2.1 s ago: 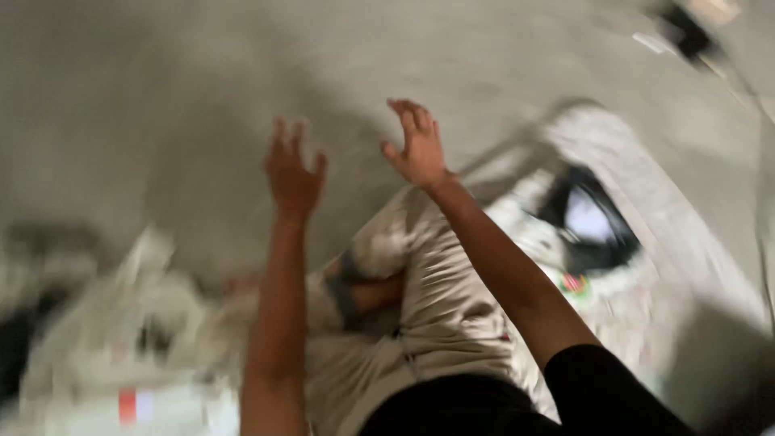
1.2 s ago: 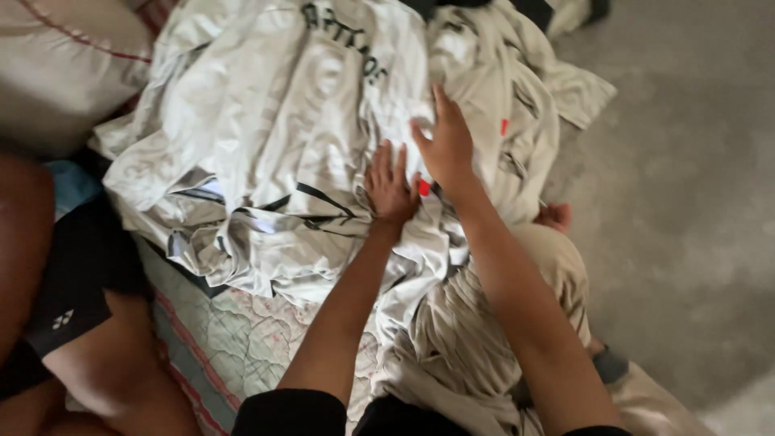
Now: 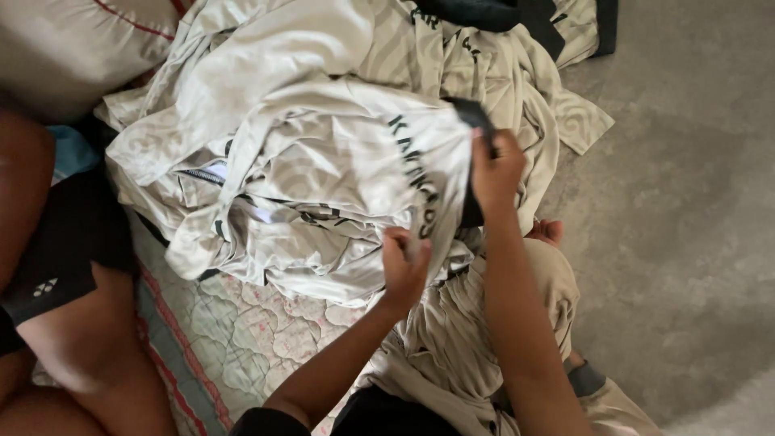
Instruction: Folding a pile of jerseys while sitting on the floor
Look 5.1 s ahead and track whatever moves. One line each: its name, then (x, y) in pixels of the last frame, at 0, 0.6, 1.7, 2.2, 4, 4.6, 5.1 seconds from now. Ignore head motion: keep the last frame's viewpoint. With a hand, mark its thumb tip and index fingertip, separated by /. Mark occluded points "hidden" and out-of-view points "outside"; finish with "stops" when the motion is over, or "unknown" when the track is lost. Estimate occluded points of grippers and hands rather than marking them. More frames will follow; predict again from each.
cream long-sleeved jersey with dark collar: (351, 163) (330, 185) (705, 253) (704, 391) (676, 371) (632, 344) (628, 310)
left hand: (429, 242)/(413, 238) (437, 230)/(437, 221) (733, 378)/(730, 346) (657, 321)/(636, 271) (625, 333)/(651, 310) (596, 294)/(611, 274) (667, 255)/(694, 234)
right hand: (476, 132)/(483, 142) (396, 175)/(420, 158) (683, 392)/(673, 389) (666, 383)/(684, 378) (728, 288)/(737, 283) (729, 419)/(763, 431) (737, 354)/(767, 369)

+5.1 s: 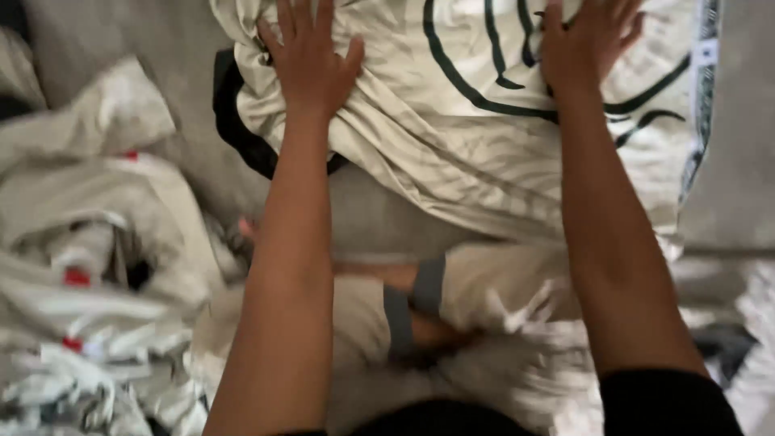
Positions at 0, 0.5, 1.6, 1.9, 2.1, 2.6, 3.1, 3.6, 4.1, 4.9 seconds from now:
cream long-sleeved jersey with dark collar: (454, 79) (516, 34) (490, 92) (487, 82) (492, 69) (474, 58) (469, 60) (480, 59) (468, 82) (449, 106)
left hand: (359, 30)/outside (390, 15)/outside (342, 195)/(324, 200) (306, 121)/(281, 114) (293, 111)/(292, 111) (338, 157)/(316, 134) (370, 191)/(358, 176) (354, 178)/(329, 152) (335, 215)/(256, 172) (300, 143)/(264, 133)
right hand: outside (417, 103)/(450, 68) (520, 148)/(529, 123) (495, 171)/(494, 158) (504, 165)/(503, 148) (637, 113)/(681, 113) (668, 124)/(655, 130) (687, 109)/(696, 102) (509, 148)/(536, 106) (549, 149)/(571, 134)

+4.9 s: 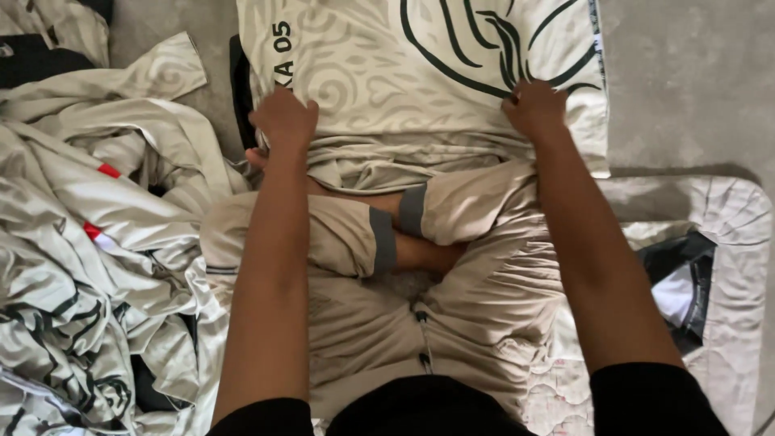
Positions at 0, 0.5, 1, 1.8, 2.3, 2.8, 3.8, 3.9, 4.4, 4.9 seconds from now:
cream long-sleeved jersey with dark collar: (424, 67) (426, 49) (428, 2) outside outside outside (439, 5) outside outside (438, 38)
left hand: (313, 99)/(286, 97) outside outside outside (325, 112)/(304, 88) (361, 132)/(344, 106) (388, 144)/(370, 134) (388, 144)/(370, 137) (385, 145)/(370, 136) (348, 132)/(334, 118)
right hand: (503, 99)/(519, 92) outside outside outside (417, 140)/(421, 118) (442, 142)/(443, 117) (610, 94)/(598, 102) (602, 98)/(588, 109) (609, 102)/(602, 107) (573, 76)/(576, 60)

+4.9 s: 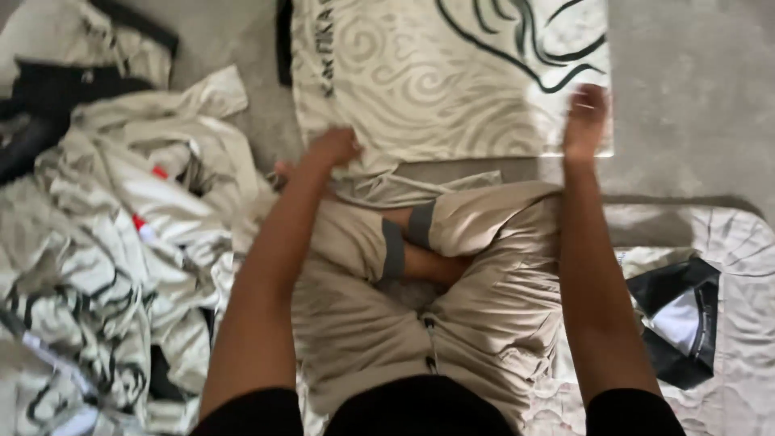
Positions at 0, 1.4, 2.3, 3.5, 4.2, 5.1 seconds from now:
cream long-sleeved jersey with dark collar: (448, 67) (437, 77) (413, 93) (423, 85) (447, 91) (444, 85)
left hand: (363, 148)/(351, 136) (328, 114)/(327, 114) (309, 145)/(311, 145) (305, 104)/(306, 111) (398, 148)/(394, 136) (395, 158)/(394, 145)
right hand: (572, 102)/(575, 88) (394, 195)/(402, 182) (374, 207)/(391, 200) (410, 64)/(411, 71) (588, 144)/(583, 154) (608, 133)/(611, 141)

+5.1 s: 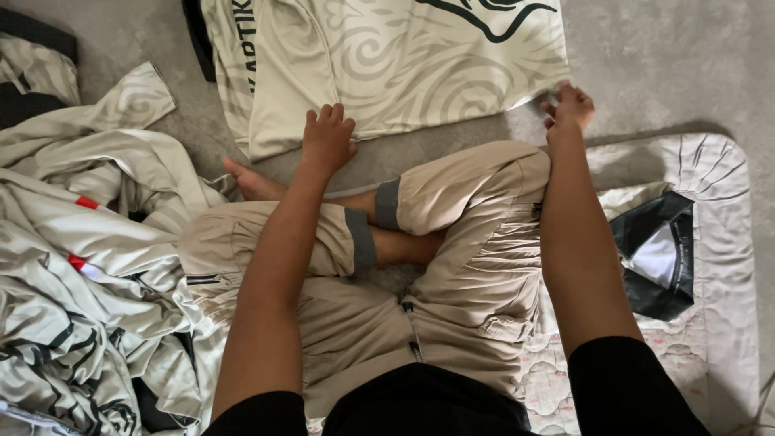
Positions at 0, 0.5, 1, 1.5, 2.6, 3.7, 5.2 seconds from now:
cream long-sleeved jersey with dark collar: (387, 55) (394, 59) (385, 49) (377, 28) (364, 22) (379, 48) (393, 61)
left hand: (350, 144)/(346, 130) (352, 145)/(345, 135) (300, 117)/(279, 109) (329, 113)/(279, 118) (334, 115)/(284, 120) (329, 121)/(285, 134) (335, 137)/(331, 133)
right hand: (568, 81)/(573, 88) (580, 103)/(587, 99) (479, 30)/(473, 23) (304, 53)/(303, 29) outside (470, 15)/(472, 34) (516, 77)/(519, 79)

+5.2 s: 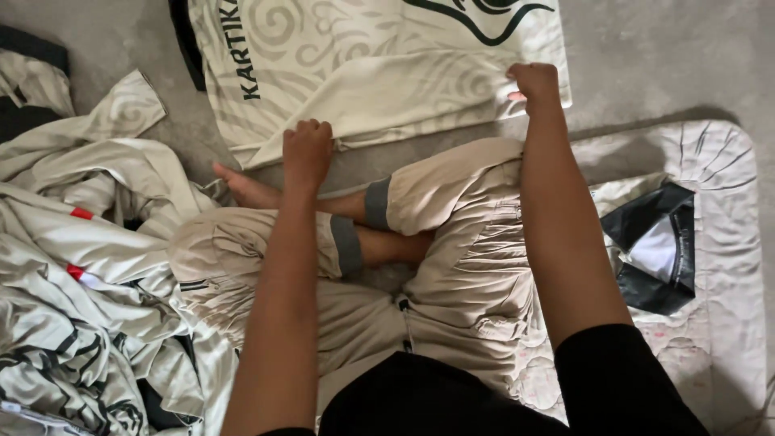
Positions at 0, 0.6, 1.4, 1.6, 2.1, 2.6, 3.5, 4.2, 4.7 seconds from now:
cream long-sleeved jersey with dark collar: (381, 58) (377, 62) (363, 59) (371, 52) (371, 38) stops
left hand: (326, 138)/(321, 134) (341, 155)/(340, 137) (384, 147)/(384, 137) (388, 141)/(390, 128) (396, 139)/(396, 130) (392, 139)/(394, 132) (381, 140)/(382, 135) (384, 133)/(381, 130) (377, 141)/(374, 134)
right hand: (509, 69)/(514, 70) (468, 88)/(468, 68) (482, 112)/(492, 112) (498, 88)/(511, 82) (518, 100)/(528, 102) (523, 98)/(529, 100) (525, 95)/(542, 88) (491, 111)/(487, 110) (495, 105)/(493, 107)

